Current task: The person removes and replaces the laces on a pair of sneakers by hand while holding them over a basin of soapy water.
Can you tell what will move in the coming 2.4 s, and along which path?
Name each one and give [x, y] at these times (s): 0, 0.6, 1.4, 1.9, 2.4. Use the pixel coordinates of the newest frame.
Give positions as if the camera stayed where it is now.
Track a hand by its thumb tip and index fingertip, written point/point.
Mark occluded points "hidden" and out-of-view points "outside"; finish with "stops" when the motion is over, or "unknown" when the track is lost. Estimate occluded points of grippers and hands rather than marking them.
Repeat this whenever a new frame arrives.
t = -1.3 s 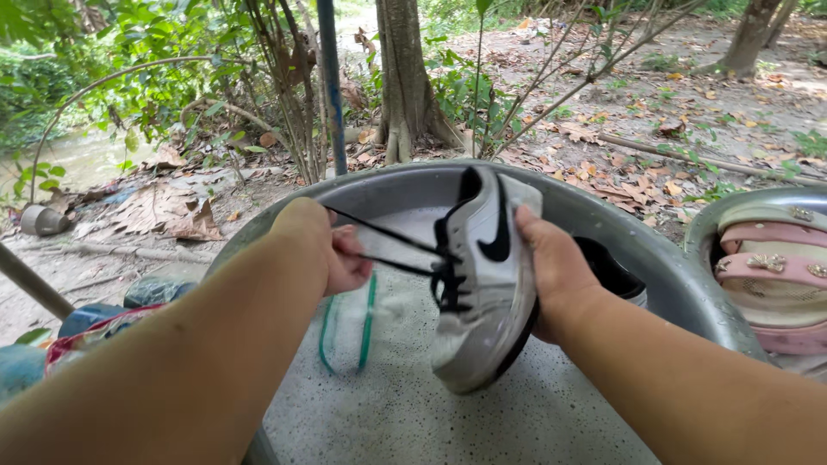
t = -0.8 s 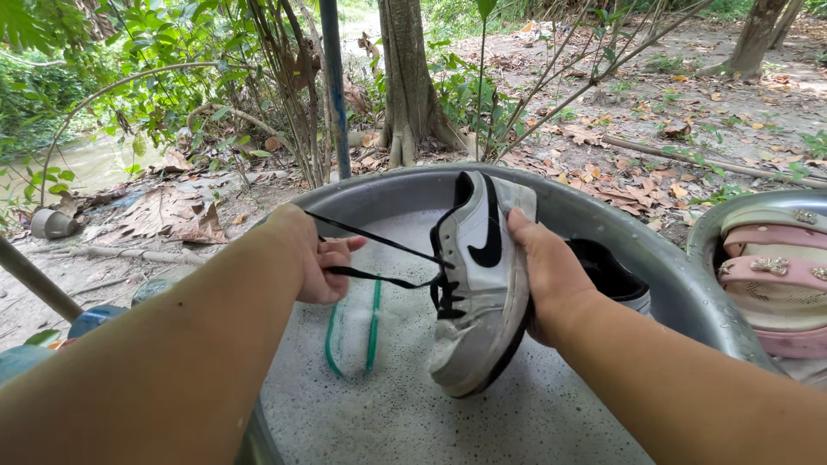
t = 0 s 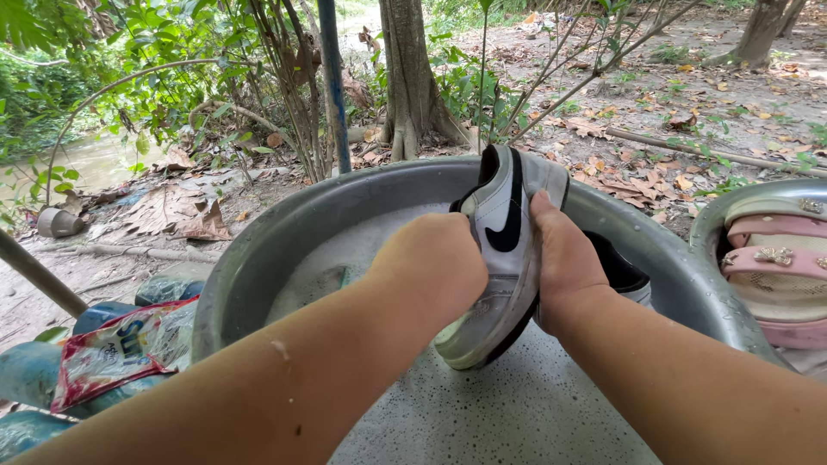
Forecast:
black shoelace: [425, 286] [427, 292] [457, 293] [476, 293] [484, 270]
left hand: [462, 253]/[461, 252] [395, 178]/[400, 181] [467, 273]/[472, 272] [463, 272]/[471, 270] [475, 243]/[475, 238]
right hand: [541, 194]/[497, 198] [553, 199]/[507, 201] [550, 205]/[506, 209] [552, 204]/[509, 207] [557, 199]/[509, 200]

